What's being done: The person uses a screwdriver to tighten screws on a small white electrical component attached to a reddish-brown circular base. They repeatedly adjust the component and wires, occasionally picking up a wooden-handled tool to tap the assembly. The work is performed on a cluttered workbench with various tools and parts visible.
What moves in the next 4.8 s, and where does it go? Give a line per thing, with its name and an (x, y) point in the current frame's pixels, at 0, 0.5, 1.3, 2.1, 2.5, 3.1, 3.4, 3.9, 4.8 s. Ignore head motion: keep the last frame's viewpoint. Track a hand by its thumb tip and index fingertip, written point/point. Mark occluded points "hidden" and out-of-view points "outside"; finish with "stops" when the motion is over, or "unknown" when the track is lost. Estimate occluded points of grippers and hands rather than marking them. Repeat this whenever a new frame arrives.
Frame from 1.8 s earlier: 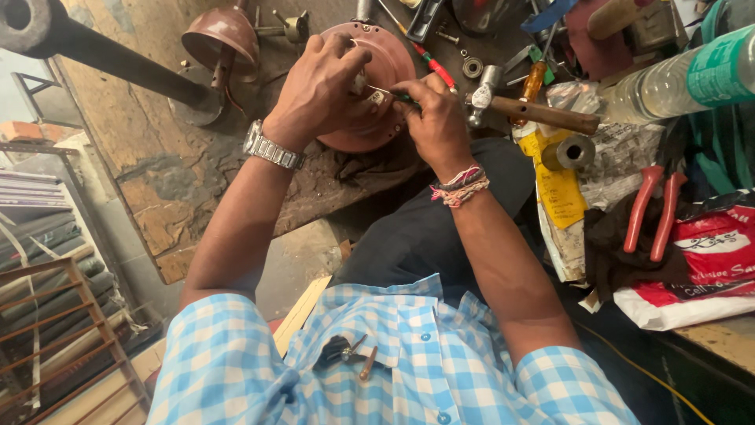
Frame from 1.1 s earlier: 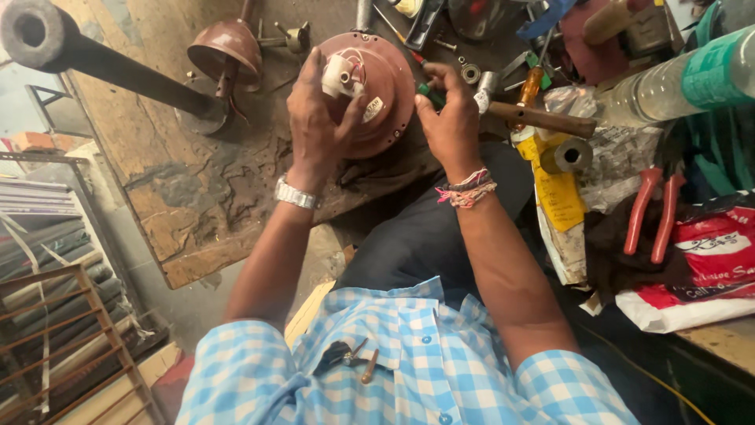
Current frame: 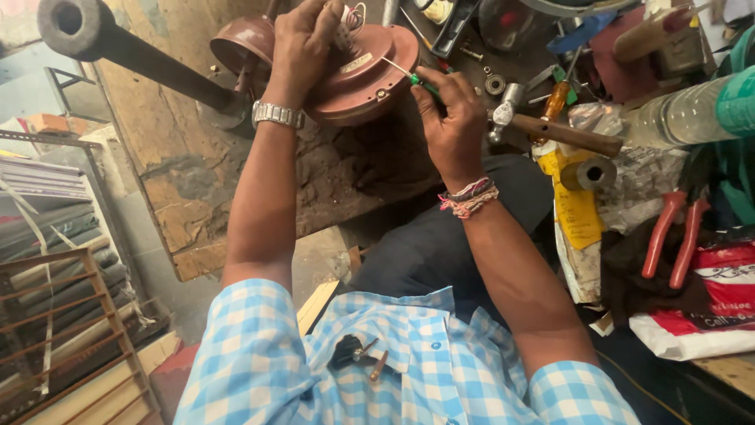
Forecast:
reddish-brown round fan motor with white connector: (359, 73) (354, 72) (351, 72) (353, 73) (354, 75) (379, 87) (381, 92) stops
small green-handled screwdriver: (415, 79) (388, 52) (390, 55) (392, 58) (391, 58) (413, 97) (416, 100) (413, 106) (410, 103)
left hand: (337, 3)/(338, 9) outside/(328, 16) (330, 0)/(333, 20) (333, 1)/(333, 20) (335, 4)/(335, 17) (371, 57)/(356, 41) (379, 66)/(387, 31) (393, 62)/(386, 56) (390, 64)/(386, 67)
right hand: (412, 85)/(420, 69) (383, 55)/(392, 43) (379, 45)/(385, 42) (379, 46)/(383, 43) (377, 48)/(385, 46) (406, 102)/(423, 91) (411, 105)/(421, 90) (406, 112)/(416, 97) (408, 102)/(416, 92)

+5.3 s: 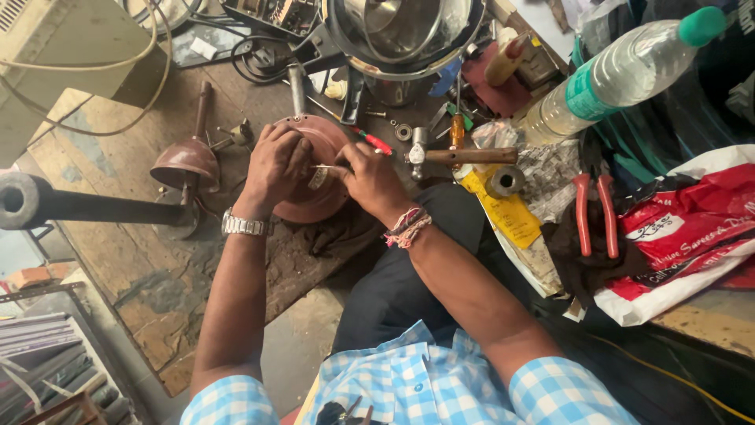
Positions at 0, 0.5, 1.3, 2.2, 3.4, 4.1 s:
small green-handled screwdriver: (336, 168) (336, 167) (330, 170) (337, 169) (335, 149) (363, 137)
left hand: (307, 146)/(305, 148) (304, 143)/(304, 146) (301, 145)/(300, 147) (292, 152)/(279, 132) (290, 166)/(279, 144) (309, 174)/(288, 133)
right hand: (330, 171)/(340, 161) (327, 169)/(337, 160) (327, 176)/(332, 161) (338, 170)/(338, 163) (317, 158)/(328, 137) (349, 139)/(356, 118)

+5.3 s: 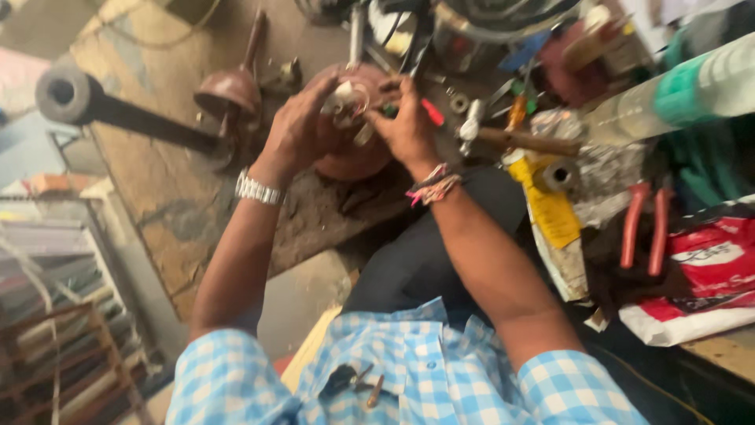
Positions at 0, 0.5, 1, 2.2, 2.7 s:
reddish-brown round fan motor with white connector: (350, 123) (349, 123) (351, 119) (387, 131) (390, 130)
small green-handled screwdriver: (387, 110) (406, 92) (407, 90) (414, 88) (417, 92)
left hand: (341, 125)/(334, 74) (339, 116)/(333, 84) (346, 98)/(327, 79) (369, 68)/(374, 92) (366, 63)/(374, 79)
right hand: (365, 112)/(385, 86) (399, 104)/(402, 78) (405, 98)/(411, 86) (409, 86)/(414, 73) (407, 84)/(416, 82)

